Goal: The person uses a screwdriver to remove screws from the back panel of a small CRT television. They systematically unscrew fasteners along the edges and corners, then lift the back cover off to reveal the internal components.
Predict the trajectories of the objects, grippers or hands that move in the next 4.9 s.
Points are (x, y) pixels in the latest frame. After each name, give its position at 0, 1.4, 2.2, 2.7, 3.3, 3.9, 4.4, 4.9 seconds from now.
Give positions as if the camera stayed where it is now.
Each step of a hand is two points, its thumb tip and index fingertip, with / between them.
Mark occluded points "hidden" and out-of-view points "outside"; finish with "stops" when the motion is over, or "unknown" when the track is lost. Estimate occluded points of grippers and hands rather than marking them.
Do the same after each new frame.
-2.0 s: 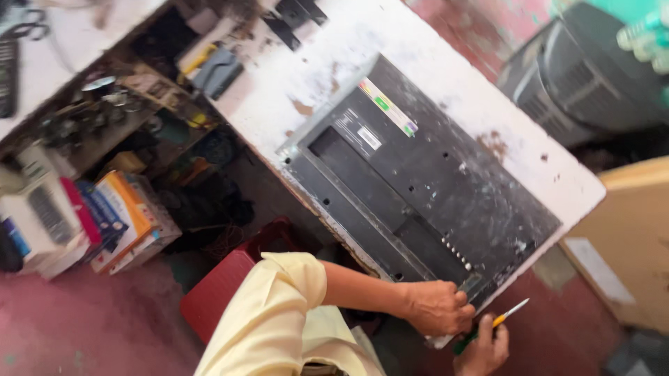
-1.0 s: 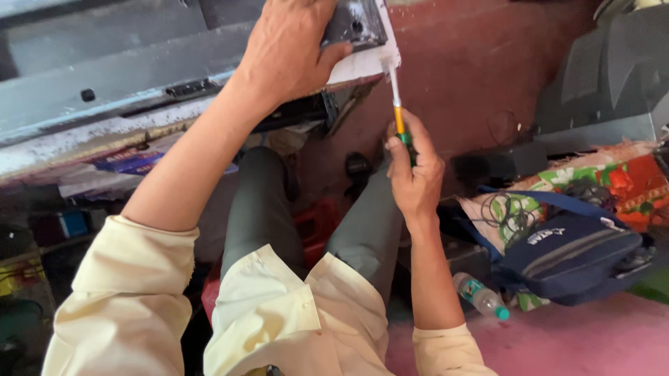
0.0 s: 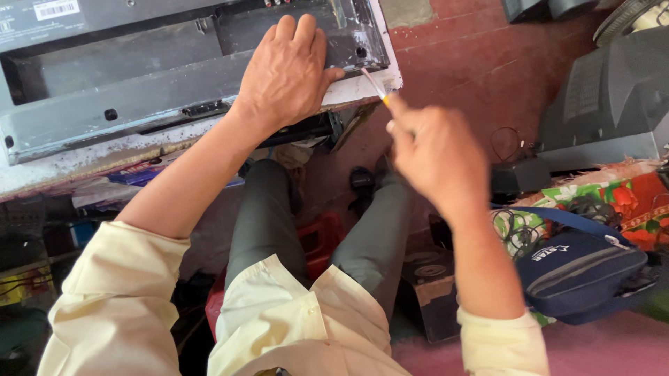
green and yellow screwdriver: (388, 101) (384, 106) (353, 112) (341, 109) (338, 125) (305, 123) (307, 121) (307, 117)
dark grey flat television: (178, 52) (169, 42) (173, 35) (168, 43) (166, 45) (168, 41) (170, 40) (176, 37)
left hand: (340, 74)/(312, 48) (341, 72)/(314, 50) (291, 83)/(254, 54) (284, 84)/(247, 54) (280, 80)/(241, 57) (231, 98)/(190, 73) (252, 95)/(208, 68) (262, 89)/(221, 64)
right hand: (395, 125)/(391, 101) (391, 120)/(384, 100) (357, 134)/(357, 104) (343, 135)/(343, 104) (337, 148)/(339, 117) (310, 148)/(309, 119) stops

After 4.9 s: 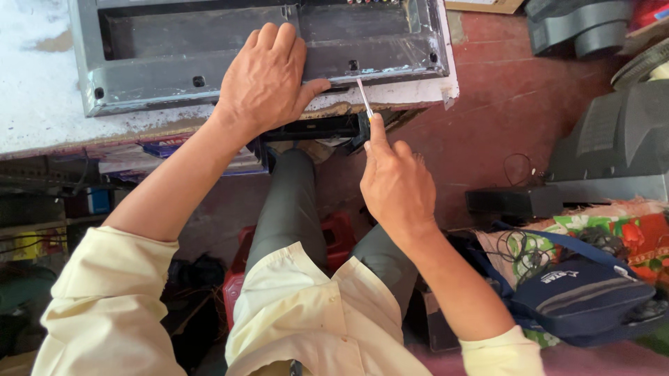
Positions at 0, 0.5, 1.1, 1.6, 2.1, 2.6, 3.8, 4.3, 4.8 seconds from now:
green and yellow screwdriver: (371, 117) (373, 102) (382, 110) (337, 128) (319, 121) (322, 118) (242, 137) (231, 136) (224, 126)
dark grey flat television: (256, 21) (248, 21) (250, 19) (252, 30) (245, 30) (246, 27) (226, 43) (226, 39) (221, 33)
left hand: (328, 84)/(291, 54) (326, 80)/(289, 51) (325, 80)/(287, 54) (269, 90)/(234, 57) (271, 85)/(236, 56) (272, 81)/(236, 52) (168, 109)/(131, 72) (172, 101)/(136, 69) (184, 109)/(142, 65)
right hand: (368, 148)/(374, 118) (378, 131)/(378, 107) (389, 123)/(381, 102) (340, 151)/(340, 121) (320, 149)/(322, 119) (322, 130)/(325, 104) (248, 166)/(245, 134) (235, 167)/(235, 133) (226, 161)/(229, 127)

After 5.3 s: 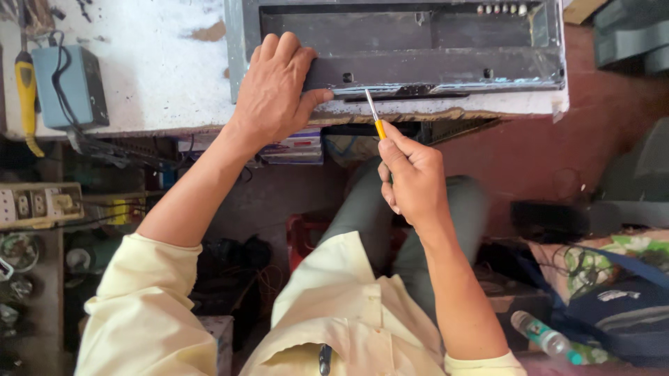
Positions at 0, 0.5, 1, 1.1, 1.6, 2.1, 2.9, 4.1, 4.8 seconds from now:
green and yellow screwdriver: (380, 129) (397, 137) (404, 133) (400, 132) (374, 141) (363, 137) (364, 134) (365, 125) (358, 125)
dark grey flat television: (395, 26) outside (393, 15) (390, 11) (405, 24) (410, 18) outside (410, 31) (406, 31)
left hand: (332, 97)/(312, 52) (306, 95)/(276, 56) (315, 91)/(283, 54) (314, 90)/(281, 53) (308, 94)/(274, 53) (310, 94)/(276, 53) (344, 94)/(320, 40) (329, 89)/(301, 49) (330, 90)/(299, 53)
right hand: (383, 143)/(381, 122) (400, 165)/(400, 132) (407, 140)/(392, 128) (399, 140)/(389, 127) (375, 154)/(372, 131) (363, 149)/(359, 129) (362, 145)/(360, 125) (363, 136)/(360, 129) (355, 134)/(344, 137)

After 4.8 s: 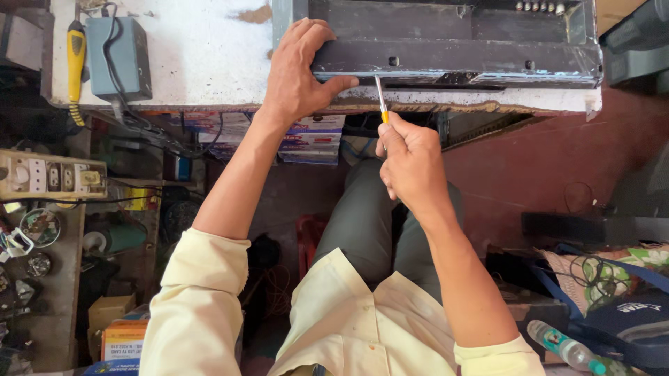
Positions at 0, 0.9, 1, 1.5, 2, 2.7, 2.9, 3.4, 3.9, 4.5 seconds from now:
green and yellow screwdriver: (385, 117) (342, 130) (340, 130) (333, 127) (331, 120) (344, 122) (337, 118) (332, 124) stops
dark grey flat television: (439, 26) (425, 18) (422, 18) (419, 21) (424, 22) (422, 20) outside (429, 13) (430, 21) (424, 10)
left hand: (357, 82)/(330, 41) (303, 97)/(301, 41) (302, 94)/(302, 41) (300, 91)/(302, 47) (304, 84)/(304, 41) (303, 81)/(303, 38) (300, 78)/(304, 31) (298, 69)/(322, 44) (295, 79)/(316, 54) (279, 91)/(283, 84)
right hand: (382, 125)/(369, 129) (340, 142)/(341, 117) (338, 142)/(339, 117) (330, 138)/(333, 117) (327, 131)/(320, 127) (348, 118)/(329, 118) (341, 125)/(327, 116) (329, 137)/(331, 114) (327, 136)/(328, 120) (332, 132)/(319, 119)

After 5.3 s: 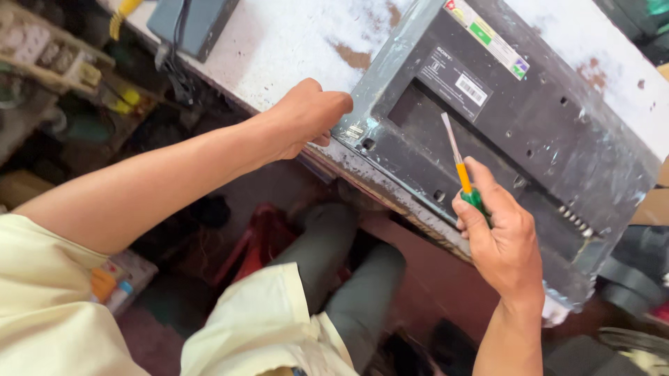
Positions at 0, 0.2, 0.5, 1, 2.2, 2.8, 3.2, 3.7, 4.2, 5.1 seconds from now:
green and yellow screwdriver: (464, 179) (467, 158) (442, 133) (377, 107) (347, 148) (347, 153) (344, 146) (342, 143) (489, 94) (581, 320)
dark grey flat television: (507, 141) (482, 134) (450, 156) (443, 192) (457, 205) (457, 216) (449, 209) (454, 210) (459, 173) (493, 172)
left hand: (341, 107)/(328, 121) (335, 125)/(321, 144) (341, 165)/(330, 169) (337, 190)/(341, 194) (349, 194)/(355, 208) (353, 195)/(356, 212) (347, 195)/(350, 209) (351, 198)/(357, 211) (330, 188)/(322, 185) (390, 196)/(345, 185)
right hand: (456, 206)/(465, 169) (466, 182)/(475, 156) (464, 156)/(466, 129) (405, 74)/(408, 42) (316, 135)/(313, 108) (302, 134)/(290, 108) (309, 126)/(305, 96) (313, 118)/(297, 99) (481, 105)/(481, 89) (598, 280)/(590, 296)

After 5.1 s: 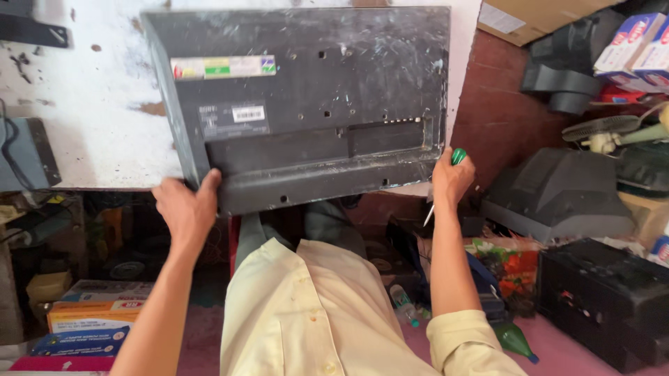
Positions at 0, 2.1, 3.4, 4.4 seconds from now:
green and yellow screwdriver: (445, 186) (364, 268) (376, 258) (362, 257)
dark grey flat television: (308, 104) (313, 164) (323, 148) (333, 146)
left hand: (219, 175)/(182, 182) (397, 214)/(410, 206) (390, 213)/(403, 204) (393, 219)/(408, 210)
right hand: (449, 148)/(450, 163) (360, 279)/(368, 270) (378, 268)/(380, 266) (352, 268)/(364, 260)

